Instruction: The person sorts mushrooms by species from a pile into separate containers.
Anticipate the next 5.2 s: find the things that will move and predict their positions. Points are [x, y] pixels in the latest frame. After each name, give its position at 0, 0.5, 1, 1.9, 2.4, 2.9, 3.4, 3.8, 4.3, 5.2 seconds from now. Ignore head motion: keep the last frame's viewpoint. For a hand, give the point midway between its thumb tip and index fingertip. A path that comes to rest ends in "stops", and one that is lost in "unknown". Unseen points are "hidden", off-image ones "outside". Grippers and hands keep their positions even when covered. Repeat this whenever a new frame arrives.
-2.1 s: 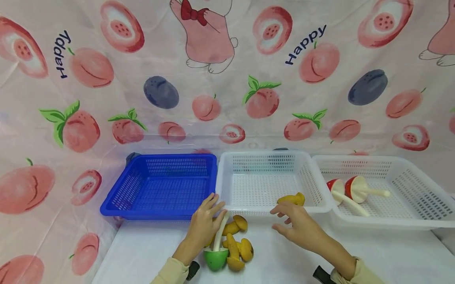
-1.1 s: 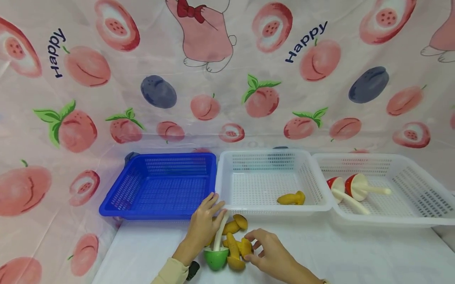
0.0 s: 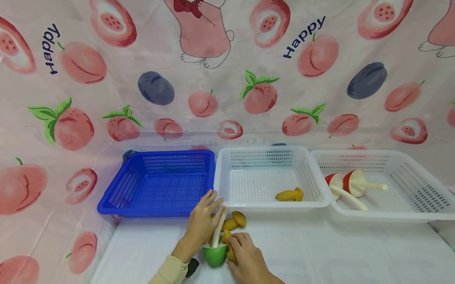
yellow toy mushroom: [230, 248] [235, 245] [236, 242] [247, 229] [251, 223] [257, 213] [256, 202] [257, 196] [257, 191] [259, 194]
right hand: [229, 249] [234, 241] [237, 238] [250, 224] [255, 217] [259, 206] [259, 196] [260, 189] stops

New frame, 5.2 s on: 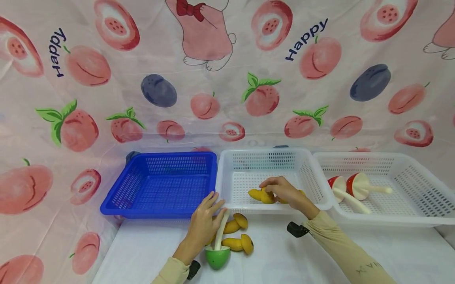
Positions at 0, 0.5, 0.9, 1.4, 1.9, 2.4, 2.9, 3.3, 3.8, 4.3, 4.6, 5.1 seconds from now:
right hand: [264, 188] [264, 191] [268, 191] [268, 189] [267, 192] [265, 204] [260, 219] [254, 228] [248, 237] [242, 246] [242, 247] [251, 240]

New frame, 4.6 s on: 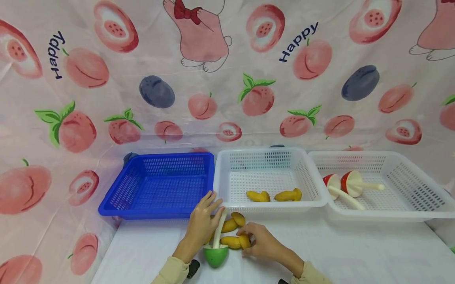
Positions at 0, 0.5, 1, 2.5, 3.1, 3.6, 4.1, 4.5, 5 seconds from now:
yellow toy mushroom: [236, 242] [242, 236] [247, 225] [245, 194] [244, 190] [242, 190] [241, 195] stops
right hand: [240, 245] [248, 237] [252, 227] [251, 197] [249, 192] [246, 192] [245, 195] [247, 195] [250, 191]

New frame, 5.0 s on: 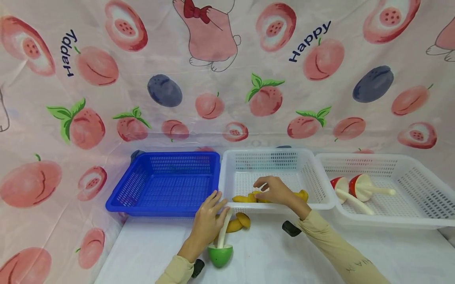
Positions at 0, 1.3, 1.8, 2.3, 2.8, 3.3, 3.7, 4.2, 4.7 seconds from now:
yellow toy mushroom: hidden [218, 225] [218, 225] [218, 225] [218, 225] [212, 229] [210, 226] [219, 218] [231, 200]
left hand: [230, 204] [227, 208] [224, 228] [216, 229] [216, 232] [207, 235] [205, 233] [212, 225] [223, 206]
right hand: [255, 192] [288, 193] [313, 197] [323, 202] stops

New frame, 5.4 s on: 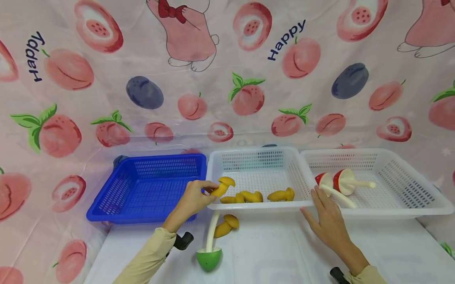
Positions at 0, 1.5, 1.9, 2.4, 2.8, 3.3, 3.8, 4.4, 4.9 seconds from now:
yellow toy mushroom: [222, 188] [233, 184] [233, 188] [227, 190] stops
left hand: [220, 192] [230, 188] [229, 190] [231, 188] [232, 191] [228, 200] [232, 214] [236, 225] [229, 227]

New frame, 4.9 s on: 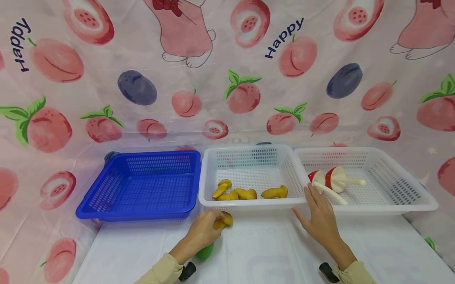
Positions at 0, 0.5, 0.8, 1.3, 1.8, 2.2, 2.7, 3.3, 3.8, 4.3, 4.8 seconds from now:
yellow toy mushroom: [222, 222] [223, 221] [226, 222] [230, 222] [234, 217] [237, 211] [238, 201] [238, 188] [239, 181] [238, 181] [239, 185]
left hand: [224, 225] [222, 221] [224, 221] [231, 223] [235, 218] [237, 212] [238, 201] [239, 187] [239, 182] stops

